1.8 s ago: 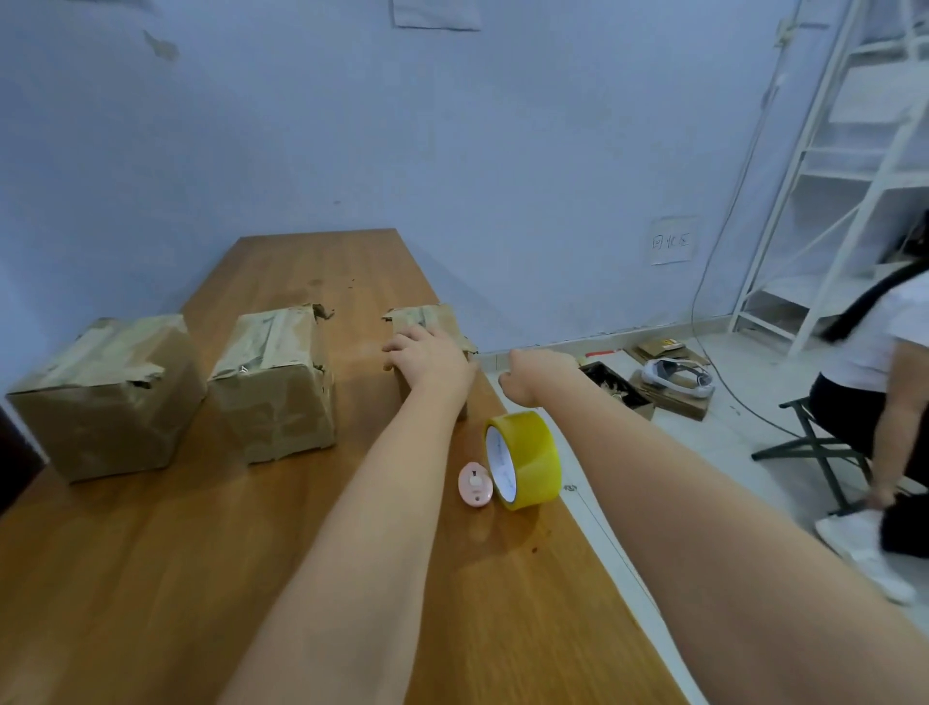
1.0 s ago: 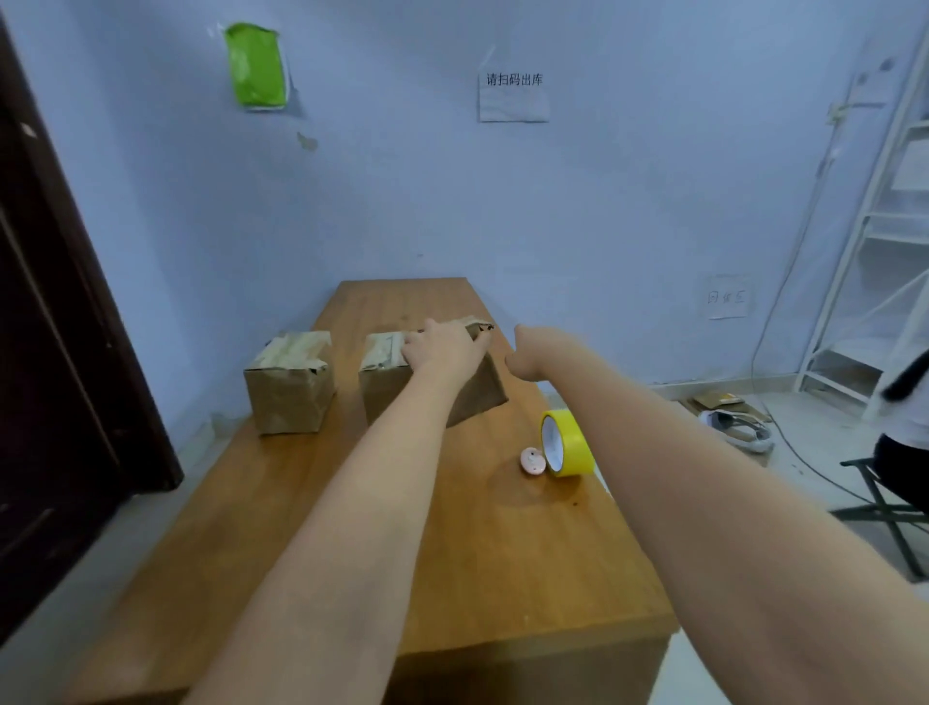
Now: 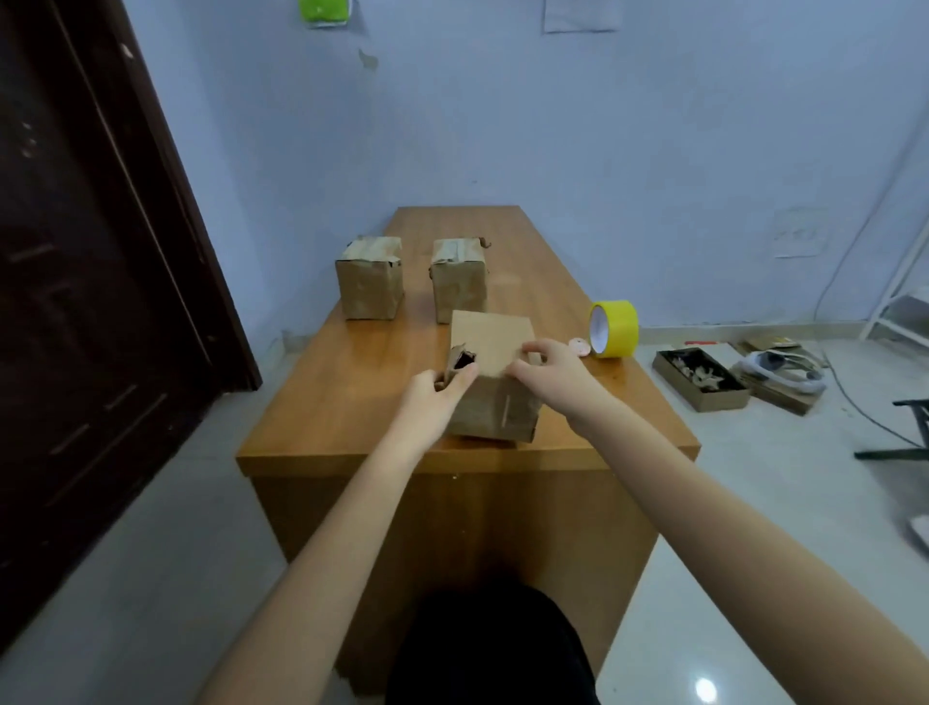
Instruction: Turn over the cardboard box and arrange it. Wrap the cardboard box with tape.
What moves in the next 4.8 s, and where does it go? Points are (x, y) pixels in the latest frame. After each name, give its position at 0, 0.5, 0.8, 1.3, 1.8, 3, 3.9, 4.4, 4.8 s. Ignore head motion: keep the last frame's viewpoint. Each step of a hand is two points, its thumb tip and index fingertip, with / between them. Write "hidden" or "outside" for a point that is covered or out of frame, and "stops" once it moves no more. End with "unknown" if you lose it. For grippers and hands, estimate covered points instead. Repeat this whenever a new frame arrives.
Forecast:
small brown cardboard box: (492, 372) (480, 385) (479, 387) (478, 382) (478, 386) (491, 382) stops
yellow tape roll: (613, 329) (613, 329) (613, 329) (613, 329) (613, 329) (613, 329) (613, 327) (620, 323) (579, 200)
left hand: (478, 361)/(464, 380) (460, 387)/(439, 381) (461, 391)/(430, 363) (454, 393)/(439, 357) (453, 397)/(443, 370) (452, 397)/(452, 364) (467, 385)/(460, 354) (461, 361)/(467, 344) (466, 343)/(473, 330)
right hand: (510, 360)/(520, 342) (492, 382)/(505, 355) (462, 368)/(451, 341) (460, 380)/(447, 377) (462, 380)/(455, 369) (555, 337)/(562, 314) (613, 341)/(625, 334) (620, 334)/(636, 326) (589, 218)/(597, 206)

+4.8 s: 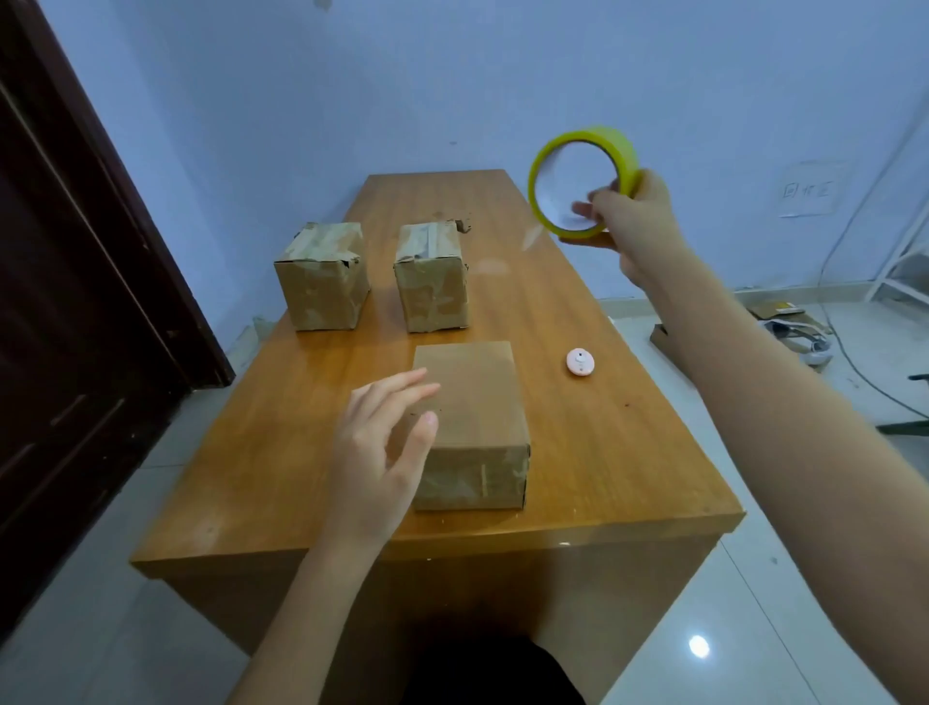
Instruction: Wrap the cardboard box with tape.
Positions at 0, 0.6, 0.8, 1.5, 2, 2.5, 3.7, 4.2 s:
yellow tape roll: (582, 183) (472, 315) (476, 330) (474, 357) (465, 368) (470, 386) stops
left hand: (429, 407)/(440, 380) (396, 322)/(433, 349) (401, 345)/(433, 366) (376, 388)/(411, 400) (388, 386)/(413, 401) (375, 400)/(398, 418) (386, 408)/(409, 423) (395, 421)/(396, 420)
right hand: (595, 207)/(606, 191) (495, 351)/(490, 321) (498, 369)/(485, 337) (491, 354)/(472, 342) (497, 348)/(485, 351) (501, 364)/(479, 351) (491, 359)/(465, 329) (494, 358)/(470, 329)

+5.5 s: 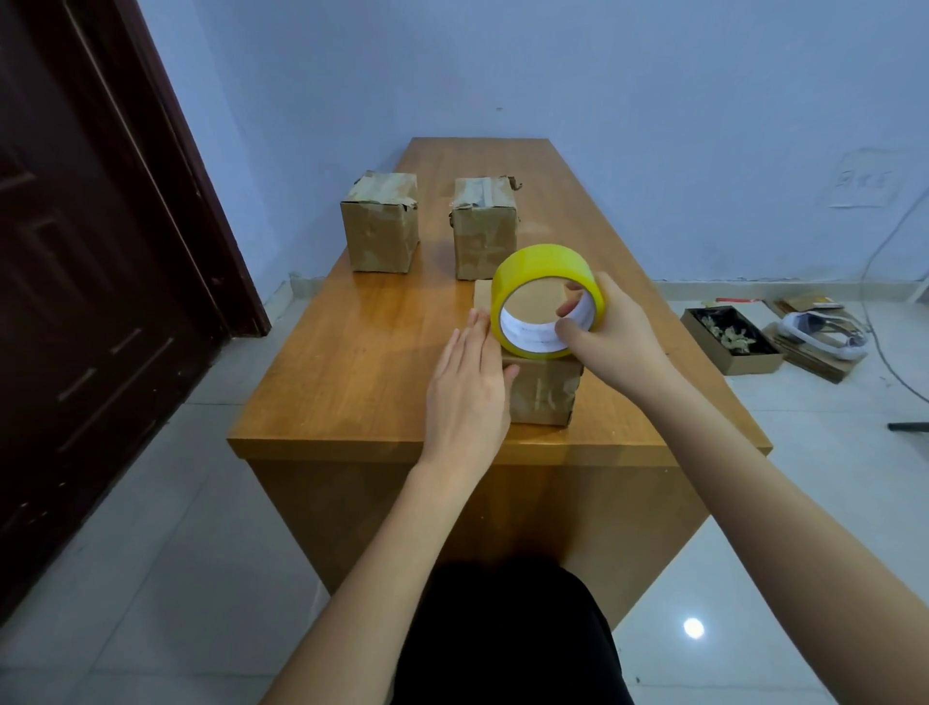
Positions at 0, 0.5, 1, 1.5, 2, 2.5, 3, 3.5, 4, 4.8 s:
small brown cardboard box: (525, 363) (526, 353) (529, 353) (530, 350) (524, 348) (525, 347) (525, 346) (522, 342) (518, 341) (511, 330)
yellow tape roll: (546, 301) (586, 304) (589, 304) (598, 301) (590, 302) (613, 307) (630, 333) (628, 335) (624, 340) (593, 286)
left hand: (506, 370)/(488, 339) (494, 377)/(493, 332) (503, 374)/(493, 329) (531, 371)/(494, 309) (556, 362)/(522, 323) (543, 359)/(524, 327) (541, 359)/(525, 333) (566, 362)/(549, 342) (563, 356)/(558, 333) (554, 350)/(529, 290)
right hand: (562, 315)/(569, 298) (606, 310)/(597, 297) (601, 320)/(601, 313) (583, 325)/(590, 321) (595, 325)/(583, 312) (593, 331)/(598, 323) (605, 359)/(599, 345) (602, 361)/(597, 347) (596, 364)/(596, 355) (569, 323)/(570, 316)

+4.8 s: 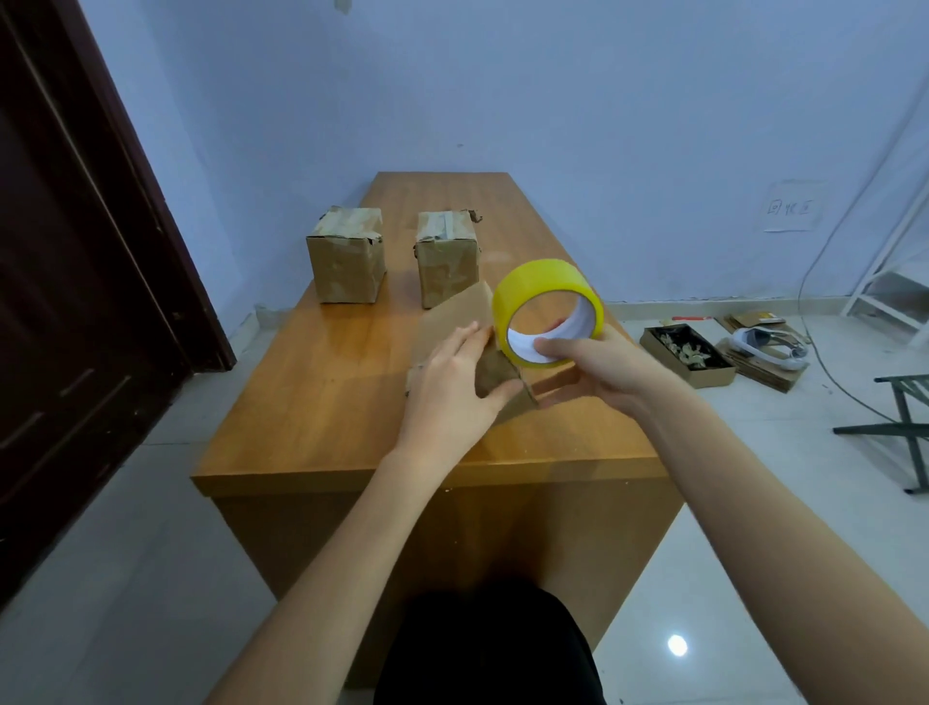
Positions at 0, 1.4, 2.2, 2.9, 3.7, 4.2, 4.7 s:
small brown cardboard box: (472, 356) (485, 375) (467, 376) (468, 373) (467, 369) (465, 368) (460, 360)
yellow tape roll: (547, 313) (507, 313) (504, 315) (523, 318) (541, 322) (559, 343) (555, 351)
left hand: (514, 373)/(489, 318) (489, 395)/(442, 342) (455, 402)/(422, 357) (460, 402)/(447, 347) (461, 401)/(448, 345) (459, 406)/(448, 351) (520, 381)/(498, 308)
right hand: (527, 348)/(529, 340) (537, 325)/(529, 312) (529, 320)/(526, 308) (529, 341)/(526, 325) (536, 337)/(531, 342) (537, 365)/(548, 350) (537, 375)/(541, 374)

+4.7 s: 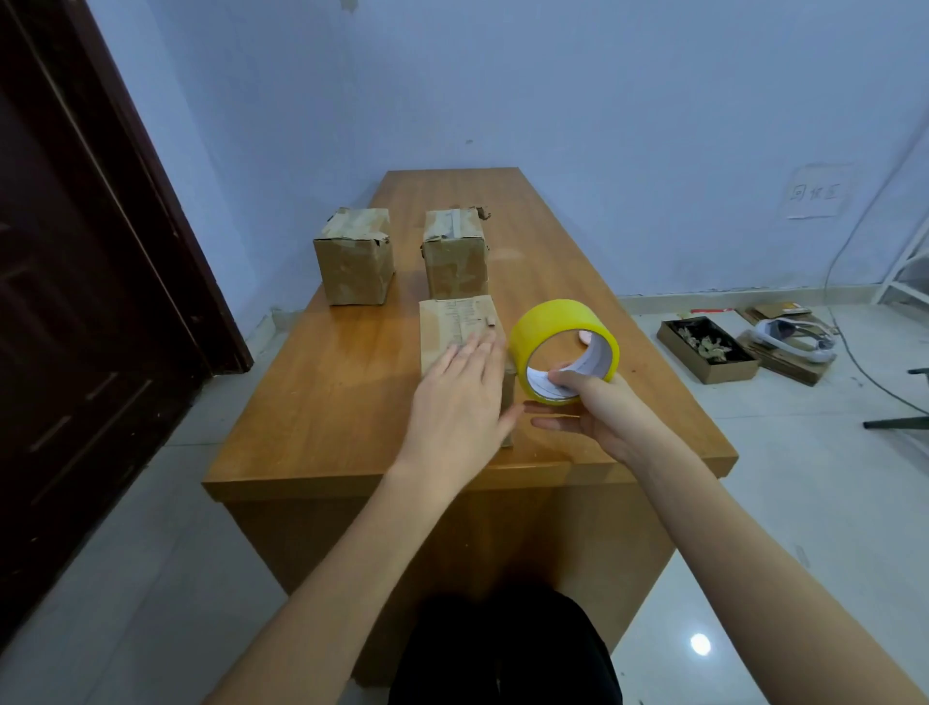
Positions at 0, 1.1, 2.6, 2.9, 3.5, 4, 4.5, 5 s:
small brown cardboard box: (464, 363) (468, 374) (456, 382) (454, 376) (452, 374) (452, 372) stops
yellow tape roll: (563, 352) (542, 343) (497, 334) (525, 330) (555, 373) stops
left hand: (527, 384)/(502, 309) (470, 374)/(437, 337) (441, 403)/(426, 367) (448, 403)/(426, 366) (444, 403)/(429, 368) (444, 412)/(428, 371) (493, 397)/(488, 347) (485, 401)/(489, 357)
right hand: (546, 376)/(549, 375) (544, 362)/(545, 350) (513, 347)/(510, 336) (534, 333)/(537, 326) (535, 391)/(540, 384) (541, 387)/(544, 388) (536, 393)/(538, 396) (545, 383)/(544, 381)

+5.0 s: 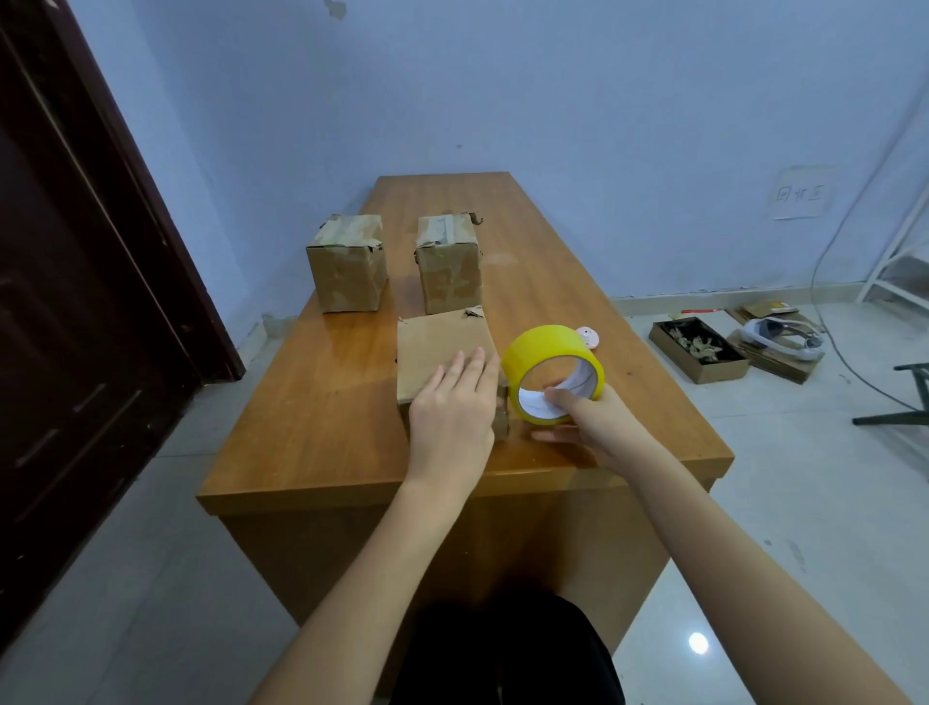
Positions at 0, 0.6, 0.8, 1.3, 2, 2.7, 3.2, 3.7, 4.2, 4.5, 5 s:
small brown cardboard box: (449, 372) (464, 368) (464, 374) (470, 390) (469, 386) (471, 381) (463, 377) (455, 369) (470, 367) (468, 384) (456, 398)
yellow tape roll: (553, 375) (541, 332) (525, 329) (476, 329) (513, 327) (541, 332) (559, 378) (556, 374) (551, 338) (526, 345) (473, 343)
left hand: (483, 407)/(486, 362) (477, 377)/(463, 330) (459, 373)/(449, 330) (449, 399)/(428, 371) (452, 396)/(430, 359) (472, 404)/(459, 349) (471, 411)/(459, 361) (486, 412)/(491, 353) (504, 394)/(485, 338) (467, 385)/(436, 347) (425, 410)/(408, 376)
right hand: (542, 388)/(540, 385) (536, 355)/(535, 347) (530, 345)/(532, 338) (484, 342)/(509, 331) (515, 344)/(513, 338) (540, 351)/(537, 341) (553, 397)/(556, 390) (556, 395)/(554, 391) (528, 363)/(536, 351) (533, 357)/(528, 352) (498, 348)/(497, 346)

